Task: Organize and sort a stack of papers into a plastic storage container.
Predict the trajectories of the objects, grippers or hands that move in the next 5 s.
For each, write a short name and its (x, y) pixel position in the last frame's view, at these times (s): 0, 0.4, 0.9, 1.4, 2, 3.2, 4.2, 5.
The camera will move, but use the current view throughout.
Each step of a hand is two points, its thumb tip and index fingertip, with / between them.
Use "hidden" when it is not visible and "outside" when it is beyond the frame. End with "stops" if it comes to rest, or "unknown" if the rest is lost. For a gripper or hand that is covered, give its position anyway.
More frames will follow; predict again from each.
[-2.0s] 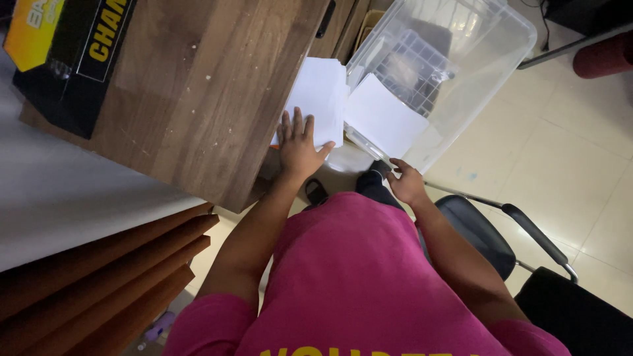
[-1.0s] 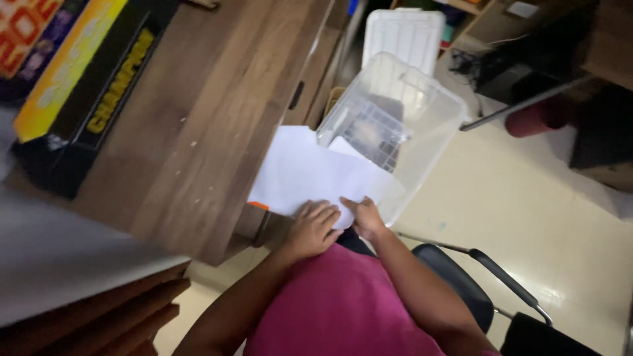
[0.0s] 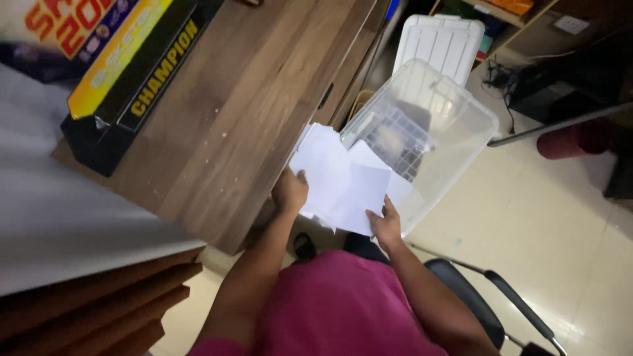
bundle of plain white sheets: (341, 190) (338, 167) (327, 159) (355, 175) (424, 208) (375, 150) (380, 164) (380, 164)
left hand: (304, 172)/(282, 159) (290, 174)/(273, 167) (337, 214)/(333, 229) (327, 195)/(334, 197) (380, 208)/(382, 201) (386, 205)/(372, 183) (334, 228)/(335, 215) (315, 231)/(314, 221)
right hand: (367, 212)/(379, 191) (372, 181)/(374, 174) (372, 169)/(374, 160) (403, 199)/(398, 195) (443, 217)/(452, 215) (384, 169)/(391, 157) (353, 172)/(356, 168) (310, 173)/(341, 162)

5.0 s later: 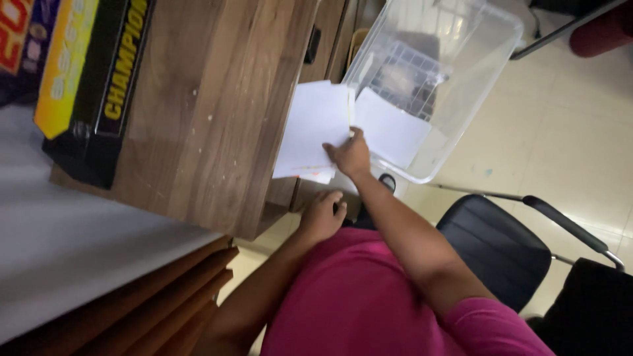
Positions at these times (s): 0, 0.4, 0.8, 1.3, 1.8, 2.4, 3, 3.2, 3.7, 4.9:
white sheets with yellow header stripe: (312, 127) (335, 128) (393, 144) (395, 183) (417, 166) (417, 101) (381, 116) (381, 120) (373, 104) (373, 104)
white sheets with yellow and pink notes: hidden hidden (309, 130) (309, 130) (309, 130) (309, 130) (309, 130) (309, 130) (309, 130) (394, 160)
left hand: (344, 204)/(340, 194) (341, 193)/(343, 188) (348, 175)/(341, 175) (368, 194)/(367, 189) (387, 135)/(390, 134) (408, 130)/(379, 121) (409, 156)/(394, 142) (410, 156)/(396, 141) (394, 174)/(388, 162) (374, 178)/(379, 175)
right hand: (325, 145)/(356, 126) (366, 148)/(369, 149) (418, 183)/(414, 176) (416, 189)/(442, 173) (441, 168)/(443, 157) (454, 102)/(452, 102) (395, 116)/(403, 99) (396, 124)/(405, 107) (372, 128)/(367, 124) (445, 154)/(457, 138)

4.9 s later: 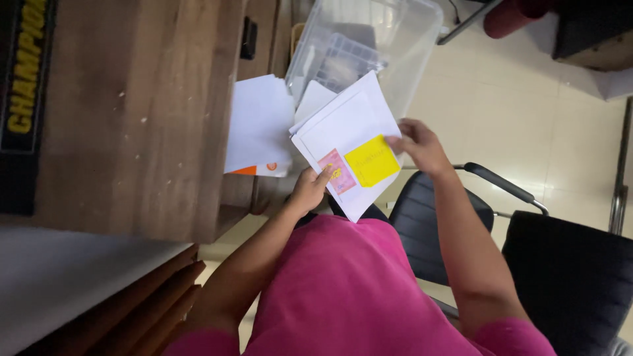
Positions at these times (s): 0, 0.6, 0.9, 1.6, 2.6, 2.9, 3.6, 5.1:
white sheets with yellow and pink notes: (348, 146) (381, 88) (352, 73) (333, 92) (336, 118) stops
plain white sheets: (255, 124) (255, 124) (255, 124) (255, 124) (253, 132) (252, 121) (307, 154) (374, 83)
left hand: (331, 168)/(336, 165) (337, 154)/(326, 149) (345, 142)/(315, 129) (345, 137)/(316, 121) (286, 160)/(250, 141) (269, 149)/(258, 136) (323, 185)/(312, 164) (345, 70)/(337, 66)
right hand: (395, 135)/(403, 119) (400, 97)/(394, 93) (366, 87)/(362, 85) (348, 113)/(356, 94) (349, 181)/(343, 177) (357, 177)/(351, 174) (342, 164)/(338, 159) (393, 75)/(388, 71)

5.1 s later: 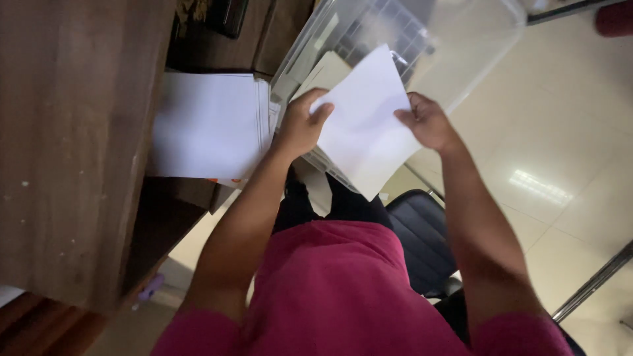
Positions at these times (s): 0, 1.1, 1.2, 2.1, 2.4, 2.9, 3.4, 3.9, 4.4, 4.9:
plain white sheets: (368, 121) (332, 109) (332, 109) (332, 109) (332, 109) (332, 109) (332, 109) (332, 109) (332, 109) hidden
plain white sheet: (206, 126) (206, 126) (206, 126) (206, 126) (206, 126) (217, 139) (245, 145) (310, 218) (350, 130) (334, 100)
left hand: (332, 105)/(328, 93) (315, 170)/(290, 147) (317, 188)/(306, 171) (224, 199)/(209, 171) (224, 198)/(209, 169) (225, 200)/(207, 169) (237, 223)/(229, 200) (277, 199)/(274, 169) (317, 164)/(316, 155) (324, 157)/(288, 133)
right hand: (397, 112)/(396, 102) (337, 115)/(339, 103) (329, 118)/(328, 115) (251, 177)/(258, 167) (236, 173)/(255, 169) (229, 166)/(242, 162) (300, 179)/(302, 182) (388, 214)/(386, 209) (397, 146)/(398, 134) (363, 104)/(363, 87)

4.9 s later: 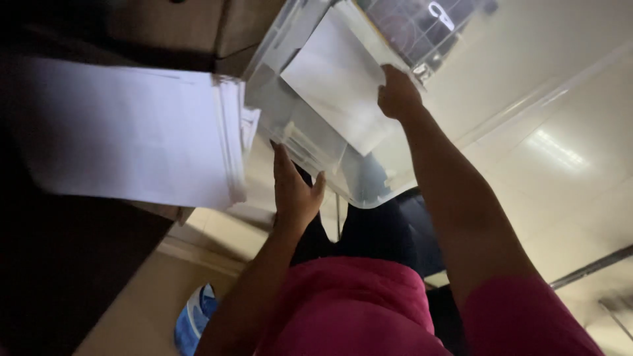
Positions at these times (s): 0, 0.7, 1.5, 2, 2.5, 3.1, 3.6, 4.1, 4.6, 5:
plain white sheet: (344, 81) (354, 101) stops
white sheets with faint print: (129, 133) (129, 133) (129, 133) (189, 174) (226, 203) (228, 221) (230, 238) (255, 262) (266, 260) (308, 243)
left hand: (323, 172)/(279, 141) (313, 180)/(277, 149) (221, 218)/(158, 188) (199, 207)/(193, 188) (233, 263)/(223, 248) (202, 216)/(221, 204) (228, 223)/(233, 214) (242, 244)/(254, 231) (247, 246)/(256, 232) (270, 238)/(279, 222)
right hand: (381, 88)/(384, 64) (375, 108)/(387, 83) (282, 244)/(283, 221) (267, 241)/(266, 226) (261, 226)/(257, 215) (258, 261)/(247, 252) (265, 252)/(302, 261) (277, 265)/(272, 257) (294, 265)/(326, 234) (343, 241)/(349, 226)

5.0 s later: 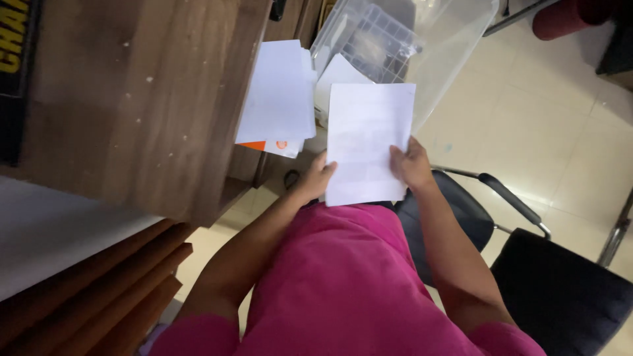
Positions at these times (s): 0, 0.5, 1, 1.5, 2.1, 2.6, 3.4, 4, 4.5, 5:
white sheets with faint print: (369, 143) (396, 78) (349, 97) (356, 96) (356, 96) (356, 96) (356, 96) (356, 96) (356, 96) hidden
blank white sheets: (274, 91) (274, 91) (274, 91) (274, 91) (274, 91) (274, 91) (278, 110) (290, 122) (308, 143) (369, 119)
left hand: (335, 161)/(338, 150) (350, 144)/(325, 141) (368, 129)/(334, 133) (366, 125)/(328, 124) (348, 153)/(340, 152) (303, 188)/(297, 189) (290, 172)/(294, 177) (292, 159)/(297, 164) (292, 169)/(295, 164) (334, 152)/(331, 149)
right hand: (391, 150)/(392, 138) (425, 77)/(419, 72) (362, 92)/(370, 72) (357, 92)/(371, 71) (316, 113)/(310, 95) (301, 135)/(302, 110) (323, 155)/(318, 148) (318, 152)/(323, 157) (387, 134)/(381, 131) (397, 122)/(395, 116)

